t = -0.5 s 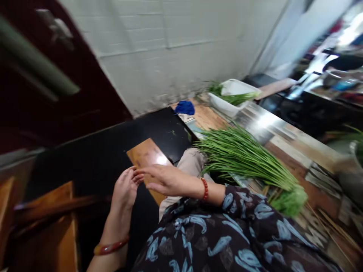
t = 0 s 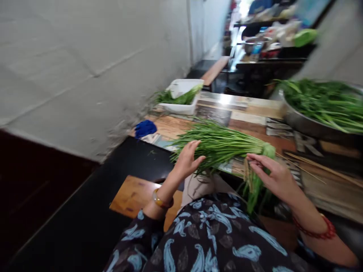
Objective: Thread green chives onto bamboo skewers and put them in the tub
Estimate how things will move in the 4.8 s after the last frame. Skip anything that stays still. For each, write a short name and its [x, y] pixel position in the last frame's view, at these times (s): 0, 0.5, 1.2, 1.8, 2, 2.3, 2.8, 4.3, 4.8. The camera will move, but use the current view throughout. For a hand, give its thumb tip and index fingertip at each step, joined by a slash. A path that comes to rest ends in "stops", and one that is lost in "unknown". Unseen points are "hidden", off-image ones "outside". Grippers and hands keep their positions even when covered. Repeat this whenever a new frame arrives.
skewered bunch of chives: hidden hidden hidden hidden hidden [212, 115] [214, 114] [134, 55] [176, 90]
skewered bunch of chives: [221, 144] [210, 137] [210, 132] [207, 121] stops
thin skewered bunch of chives: [258, 181] [262, 166] [259, 149] [238, 133] [235, 131] stops
left hand: [202, 157]/[200, 142] [231, 155]/[236, 132] [229, 134]/[234, 123] [224, 126]/[231, 111] [237, 126]/[243, 111] [238, 123]/[241, 112] [242, 120]/[243, 116] [168, 49]/[166, 25] [193, 89]/[191, 84]
right hand: [250, 166]/[244, 157] [270, 166]/[266, 163] [256, 159]/[251, 150] [264, 146]/[258, 144] [263, 153]/[257, 150] [264, 148]/[261, 149] [270, 138]/[265, 134] [279, 117]/[279, 117] [281, 115]/[279, 117]

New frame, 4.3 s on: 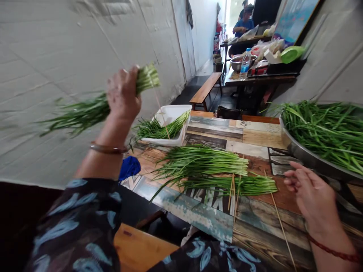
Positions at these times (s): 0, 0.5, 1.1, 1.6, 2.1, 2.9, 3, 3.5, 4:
skewered bunch of chives: [102, 104] [165, 123] stops
skewered bunch of chives: [207, 159] [207, 159] [207, 159] [204, 158] [202, 158] [199, 172] [200, 171] [173, 161] [175, 161]
left hand: [142, 94]/[138, 71] [183, 122]/[181, 115] [195, 136]/[196, 123] [227, 158]/[230, 151] [222, 158]/[227, 149] [228, 176]/[225, 165] [226, 182]/[223, 155] [177, 168]/[179, 145] [177, 168]/[177, 145]
right hand: [294, 170]/[292, 165] [295, 166]/[291, 164] [286, 170]/[279, 166] [267, 176]/[260, 171] [256, 168]/[243, 164] [236, 172]/[235, 165] [235, 168]/[236, 161] [195, 166]/[196, 152] [197, 165]/[201, 155]

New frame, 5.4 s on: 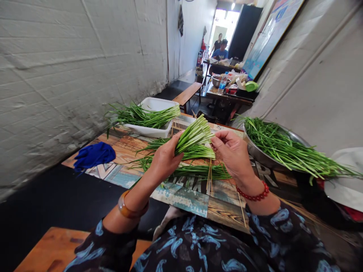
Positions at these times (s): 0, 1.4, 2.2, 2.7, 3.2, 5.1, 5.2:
skewered bunch of chives: [179, 144] [185, 147] [185, 148] [185, 148] [186, 149] hidden [150, 113]
left hand: [179, 153]/[184, 132] [184, 155]/[191, 134] stops
right hand: [211, 139]/[212, 140] [215, 137]/[216, 139] [215, 137]/[215, 136] [216, 136]/[217, 136] [216, 135]/[216, 133] [231, 152]/[230, 150] [237, 158]/[237, 155]

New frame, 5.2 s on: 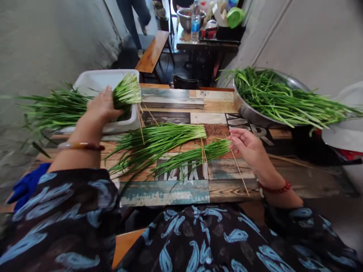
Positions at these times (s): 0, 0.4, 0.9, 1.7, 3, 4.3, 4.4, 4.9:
skewered bunch of chives: [162, 140] [162, 140] [168, 138] [202, 145] [218, 150] [235, 123] [237, 121] [235, 143]
left hand: [128, 109]/[107, 87] [185, 140]/[186, 120] [194, 136]/[193, 124] [223, 139]/[216, 138] [199, 135]/[195, 134] [282, 105]/[284, 106] [279, 99]/[285, 96] [195, 118]/[194, 112]
right hand: [232, 137]/[230, 132] [240, 153]/[234, 149] [242, 154]/[236, 151] [232, 147]/[225, 142] [233, 149]/[234, 155] [238, 133]/[231, 140] [239, 133]/[230, 140] [231, 141]/[230, 148]

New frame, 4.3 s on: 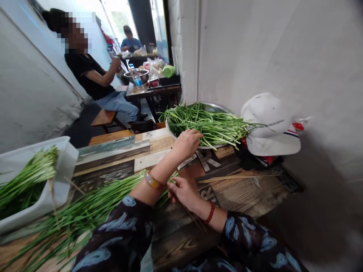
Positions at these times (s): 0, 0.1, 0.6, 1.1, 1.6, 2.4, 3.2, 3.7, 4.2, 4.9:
skewered bunch of chives: [108, 204] [108, 202] [128, 218] [116, 238] [173, 192] stops
handful of loose chives: hidden hidden hidden hidden [201, 126] [201, 121] [199, 112] [195, 108] [207, 133] [112, 72]
left hand: [199, 141]/[203, 140] [197, 136]/[203, 131] [134, 173]/[134, 166] [142, 196]/[140, 196] [155, 168]/[156, 162] [208, 130]/[214, 119] [205, 117]/[205, 111] [202, 113]/[202, 109] [209, 141]/[217, 138] [108, 49]/[114, 61]
right hand: [164, 184]/[167, 188] [165, 183]/[166, 189] [165, 191]/[170, 198] [172, 193]/[172, 194] [186, 189]/[192, 196] [185, 189]/[188, 191] [186, 189]/[192, 193] [186, 188]/[193, 193] [186, 188]/[192, 193] [186, 190]/[190, 195]

